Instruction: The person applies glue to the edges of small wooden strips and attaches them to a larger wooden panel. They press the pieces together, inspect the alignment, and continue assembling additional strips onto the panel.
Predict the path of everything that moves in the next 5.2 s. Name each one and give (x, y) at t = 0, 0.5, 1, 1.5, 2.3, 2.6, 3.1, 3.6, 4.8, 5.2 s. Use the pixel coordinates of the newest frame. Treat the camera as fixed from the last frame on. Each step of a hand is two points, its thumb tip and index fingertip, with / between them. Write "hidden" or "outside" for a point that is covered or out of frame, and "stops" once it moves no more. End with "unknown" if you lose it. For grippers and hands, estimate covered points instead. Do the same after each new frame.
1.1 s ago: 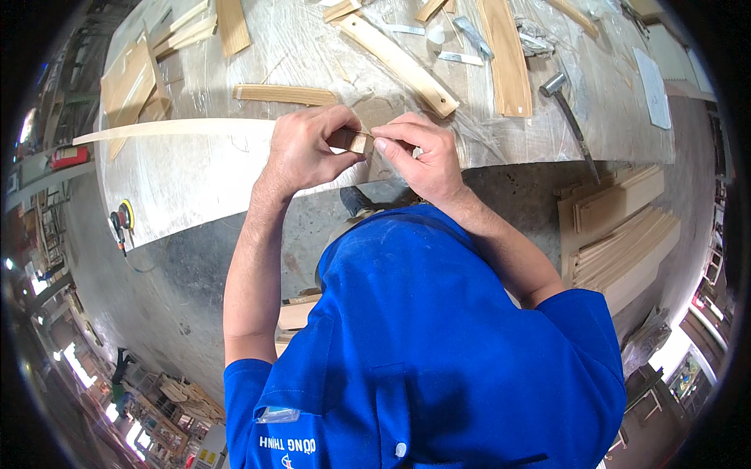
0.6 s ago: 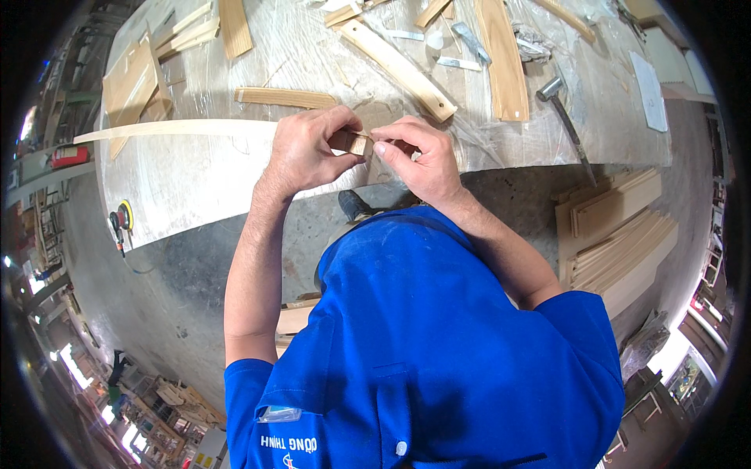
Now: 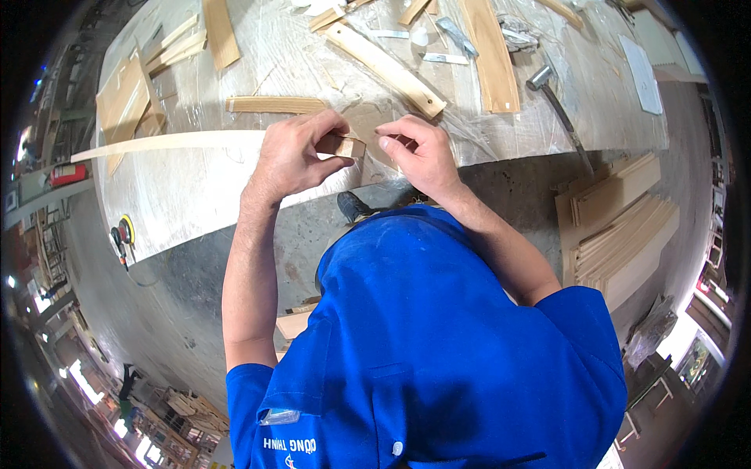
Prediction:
large curved wooden panel: (229, 140) (234, 143) (195, 150) (165, 131) (157, 127) (122, 169) (152, 154) (198, 168) (121, 184) (60, 292)
left hand: (345, 164)/(339, 132) (334, 163)/(333, 140) (224, 181)/(209, 132) (156, 176)/(129, 95) (139, 175)/(111, 92) (95, 239)/(52, 160) (131, 203)/(99, 131) (260, 141)/(275, 86) (228, 218)/(160, 234) (117, 307)/(90, 340)
right hand: (382, 143)/(380, 133) (377, 160)/(377, 129) (312, 181)/(294, 132) (265, 161)/(257, 123) (259, 166)/(256, 119) (243, 169)/(233, 119) (266, 183)/(256, 137) (280, 223)/(273, 174) (188, 98)/(189, 134) unknown

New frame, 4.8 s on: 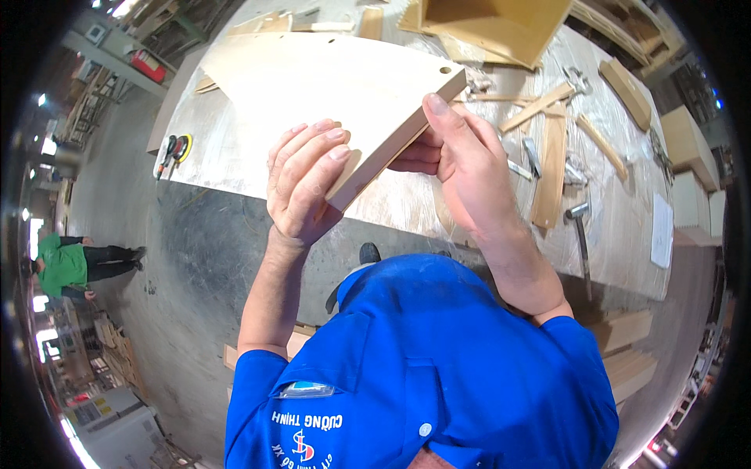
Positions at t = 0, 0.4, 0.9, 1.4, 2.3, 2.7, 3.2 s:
large curved wooden panel: (334, 96) (239, 95) (231, 109) (200, 129) (223, 130) (231, 123) (231, 121)
left hand: (376, 180)/(344, 148) (272, 157)/(214, 153) (268, 186)/(196, 172) (255, 190)/(177, 189) (271, 212)/(208, 192) (277, 209)/(219, 184) (294, 192)/(225, 175)
right hand: (437, 99)/(400, 113) (401, 82)/(423, 9) (337, 87)/(313, 60) (315, 97)/(275, 67) (358, 91)/(305, 84) (366, 89)/(315, 79) (368, 88)/(314, 80)

